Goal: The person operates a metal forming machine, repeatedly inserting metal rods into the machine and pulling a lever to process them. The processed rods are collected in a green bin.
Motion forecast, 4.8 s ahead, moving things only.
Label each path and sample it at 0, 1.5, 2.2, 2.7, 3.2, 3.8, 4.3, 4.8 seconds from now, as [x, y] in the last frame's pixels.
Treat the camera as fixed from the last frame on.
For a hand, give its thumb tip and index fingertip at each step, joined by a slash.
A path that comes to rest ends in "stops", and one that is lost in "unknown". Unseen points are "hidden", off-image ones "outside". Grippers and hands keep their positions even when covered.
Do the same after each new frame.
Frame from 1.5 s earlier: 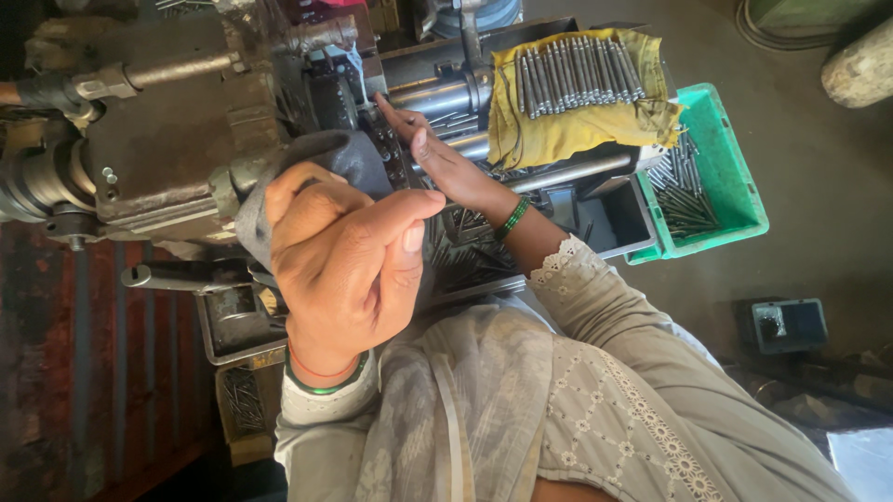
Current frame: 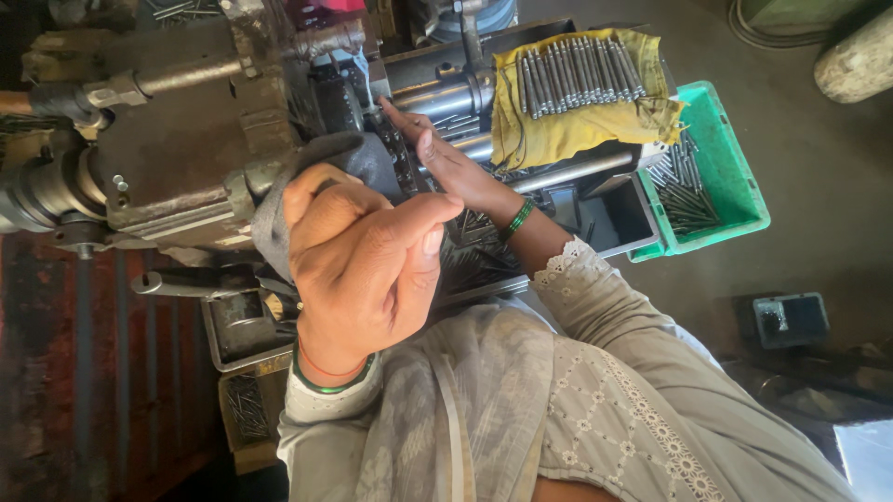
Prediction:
lever wrapped in grey cloth: [332, 170] [354, 174] [363, 157] [362, 165] [349, 179] [309, 179] [331, 167] [354, 176]
thin steel rod: hidden hidden hidden hidden hidden [621, 67] [427, 107] [392, 110]
left hand: [438, 219]/[445, 198] [433, 235]/[440, 217] [458, 247]/[453, 213] [466, 260]/[458, 224] [463, 262]/[461, 229] [455, 242]/[449, 217] [459, 246]/[458, 215] [459, 267]/[460, 234]
right hand: [423, 135]/[384, 103] [432, 136]/[387, 108] [435, 122]/[405, 92] [616, 25]/[615, 13] [609, 41]/[615, 37] [609, 46]/[617, 39] [414, 109]/[417, 100] [387, 109]/[397, 109]

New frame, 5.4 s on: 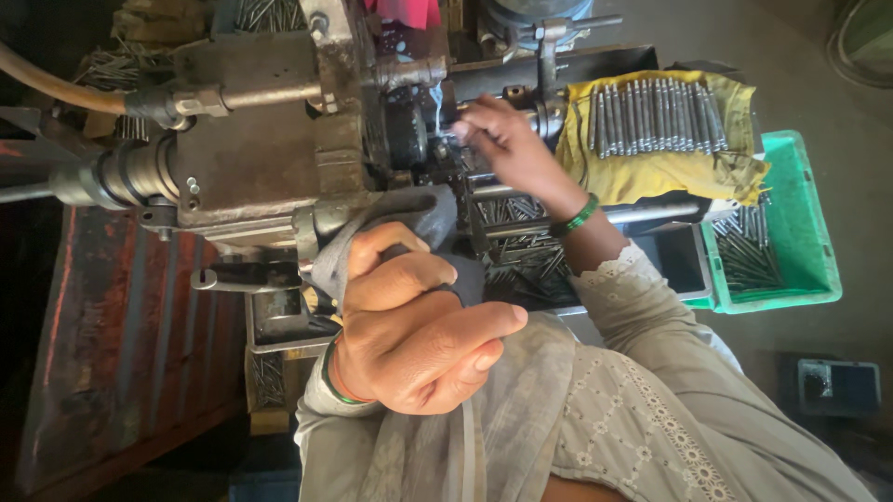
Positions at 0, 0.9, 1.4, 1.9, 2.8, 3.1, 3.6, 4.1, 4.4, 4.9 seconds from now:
lever wrapped in grey cloth: [405, 227] [414, 233] [413, 239] [411, 237] [422, 239] [424, 231] [416, 229] [402, 267] stops
thin steel rod: [449, 134] [467, 128] [458, 138] [447, 136] hidden hidden hidden hidden hidden hidden
left hand: [505, 340]/[515, 308] [508, 358]/[517, 315] [506, 360]/[516, 321] [501, 366]/[512, 326] [489, 368]/[482, 314] [493, 348]/[490, 306] [532, 358]/[522, 319] [559, 492]/[567, 480] outside/[573, 501] outside
right hand: [457, 132]/[466, 139] [501, 121]/[488, 115] [492, 133]/[477, 124] [487, 145]/[460, 116] [482, 143]/[449, 111] [480, 145]/[447, 110] [479, 152]/[444, 112] [477, 149]/[444, 119] stops

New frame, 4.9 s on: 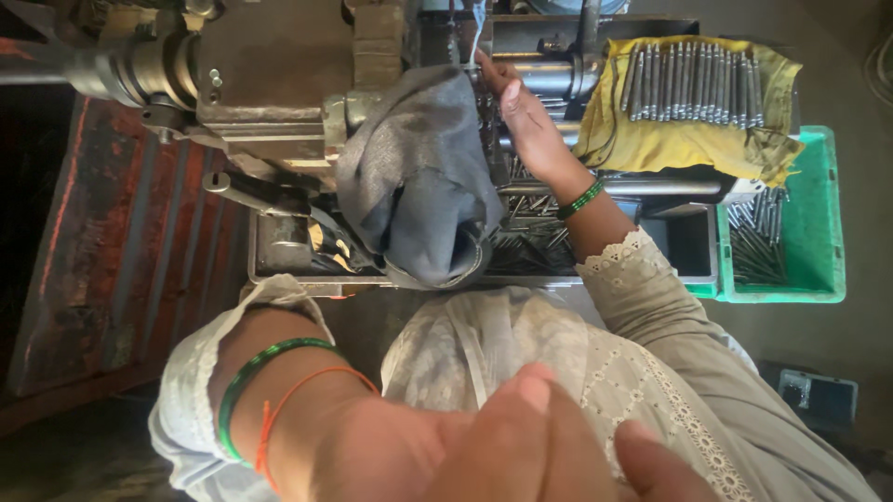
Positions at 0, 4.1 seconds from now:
right hand: [511, 84]/[474, 52] [517, 97]/[504, 100]

